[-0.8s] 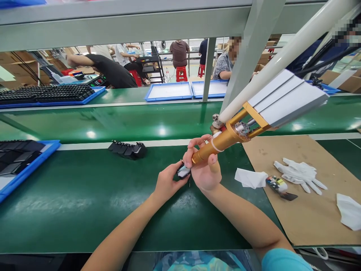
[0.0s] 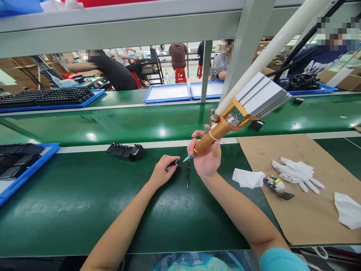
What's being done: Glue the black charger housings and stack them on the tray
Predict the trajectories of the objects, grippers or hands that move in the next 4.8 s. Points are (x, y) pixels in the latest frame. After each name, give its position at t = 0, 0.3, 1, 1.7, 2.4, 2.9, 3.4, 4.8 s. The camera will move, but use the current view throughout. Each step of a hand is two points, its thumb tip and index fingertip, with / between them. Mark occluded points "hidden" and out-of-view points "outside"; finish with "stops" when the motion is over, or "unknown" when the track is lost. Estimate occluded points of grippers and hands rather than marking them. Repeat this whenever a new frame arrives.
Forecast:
orange glue dispenser gun: (223, 128) (223, 127) (222, 128) (225, 126) (219, 127) (211, 131) (213, 131) (224, 127)
black charger housing: (172, 165) (171, 167) (171, 168) (168, 166) (139, 150) (144, 151) stops
black charger housing: (257, 125) (257, 125) (257, 125) hidden hidden hidden (182, 133) (177, 163)
left hand: (177, 165)/(180, 158) (175, 167)/(180, 158) (170, 158)/(171, 157) (167, 162)/(168, 157) (165, 141)/(162, 134) unknown
right hand: (216, 140)/(206, 130) (216, 138)/(207, 129) (217, 139)/(207, 130) (205, 141)/(207, 128) (200, 141)/(203, 132) (200, 142)/(199, 132) (198, 144)/(200, 134) (205, 141)/(204, 131)

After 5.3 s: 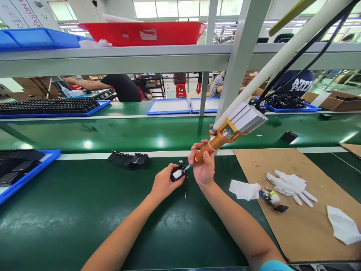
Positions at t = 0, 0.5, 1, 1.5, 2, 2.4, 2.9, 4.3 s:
black charger housing: (178, 172) (182, 176) (182, 177) (176, 172) (176, 173) (180, 174) (181, 175) (169, 166)
left hand: (182, 177)/(179, 169) (186, 179)/(184, 170) (188, 179)/(185, 170) (181, 176)/(179, 167) (180, 177)/(179, 167) (182, 178)/(182, 169) (184, 179)/(183, 170) (173, 166)/(177, 162)
right hand: (204, 151)/(202, 144) (203, 155)/(200, 145) (204, 157)/(198, 148) (199, 153)/(202, 144) (201, 153)/(201, 145) (200, 155)/(201, 145) (199, 157)/(201, 146) (203, 148)/(205, 146)

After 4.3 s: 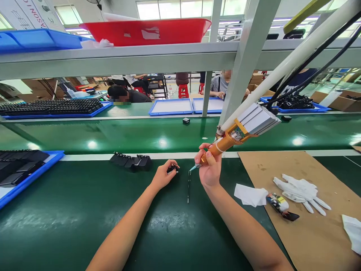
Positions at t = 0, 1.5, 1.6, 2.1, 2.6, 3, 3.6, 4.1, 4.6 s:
black charger housing: (172, 169) (171, 174) (171, 174) (171, 176) (142, 160) (153, 162) stops
black charger housing: (291, 144) (291, 144) (291, 144) (291, 144) (291, 144) (291, 144) (184, 171) (181, 178) (182, 180)
left hand: (176, 169)/(180, 165) (169, 161)/(176, 162) (168, 162)/(175, 162) (165, 166)/(172, 163) (161, 159)/(161, 154) (180, 150)/(172, 138) (176, 176)/(180, 161) (181, 172)/(182, 163) (175, 174)/(178, 169)

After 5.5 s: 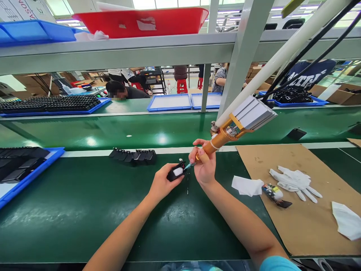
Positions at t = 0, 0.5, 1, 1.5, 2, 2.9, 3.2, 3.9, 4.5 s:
black charger housing: (177, 172) (177, 172) (178, 172) (183, 177) (174, 172) (176, 172) (179, 173) (171, 173) (173, 172)
left hand: (181, 176)/(179, 167) (181, 176)/(180, 166) (181, 177)/(181, 166) (188, 180)/(187, 169) (177, 176)/(178, 168) (180, 171)/(182, 165) (183, 173)/(183, 166) (168, 162)/(173, 161) (174, 168)/(174, 163)
right hand: (199, 149)/(202, 148) (200, 150)/(202, 147) (200, 151)/(201, 144) (197, 158)/(198, 154) (208, 150)/(206, 140) (204, 148)/(205, 138) stops

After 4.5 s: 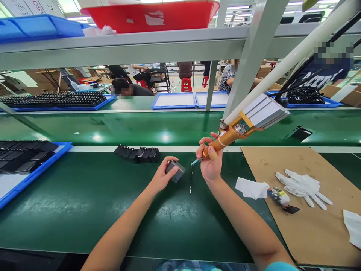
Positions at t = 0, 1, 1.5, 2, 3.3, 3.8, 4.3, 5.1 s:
orange glue dispenser gun: (231, 135) (222, 137) (218, 140) (221, 138) (229, 135) stops
black charger housing: (176, 171) (155, 152) (160, 153) stops
black charger housing: hidden hidden hidden (195, 154) (183, 162) (183, 164) (184, 167) (185, 167)
left hand: (177, 167)/(177, 161) (173, 148)/(170, 138) unknown
right hand: (210, 146)/(212, 137) (206, 148)/(209, 138) (205, 149)/(208, 144) (205, 148)/(207, 143) (207, 146)/(212, 138) (207, 146)/(212, 138) (207, 147)/(213, 139) (208, 147)/(210, 142)

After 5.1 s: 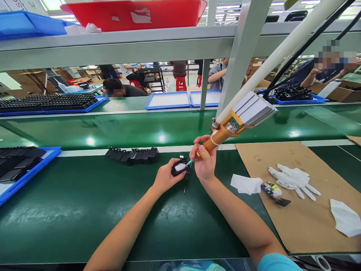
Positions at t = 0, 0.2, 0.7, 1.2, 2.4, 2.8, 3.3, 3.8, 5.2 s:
black charger housing: (179, 167) (180, 167) (184, 172) (176, 166) (188, 169) (188, 169) (163, 166) (128, 162) (109, 170)
black charger housing: (309, 123) (309, 123) (309, 123) (309, 123) (309, 123) (309, 123) (309, 123) (309, 123) (174, 170)
left hand: (184, 172)/(181, 162) (183, 172)/(182, 161) (190, 175)/(187, 163) (180, 170)/(181, 160) (188, 170)/(189, 163) (188, 170)/(186, 162) (160, 153)/(170, 152) (133, 161)/(133, 154) (171, 175)/(172, 161)
right hand: (201, 146)/(203, 141) (202, 147)/(204, 139) (197, 153)/(198, 148) (209, 146)/(208, 137) (206, 144)/(208, 136) (207, 142)/(208, 135) (204, 142)/(210, 134) stops

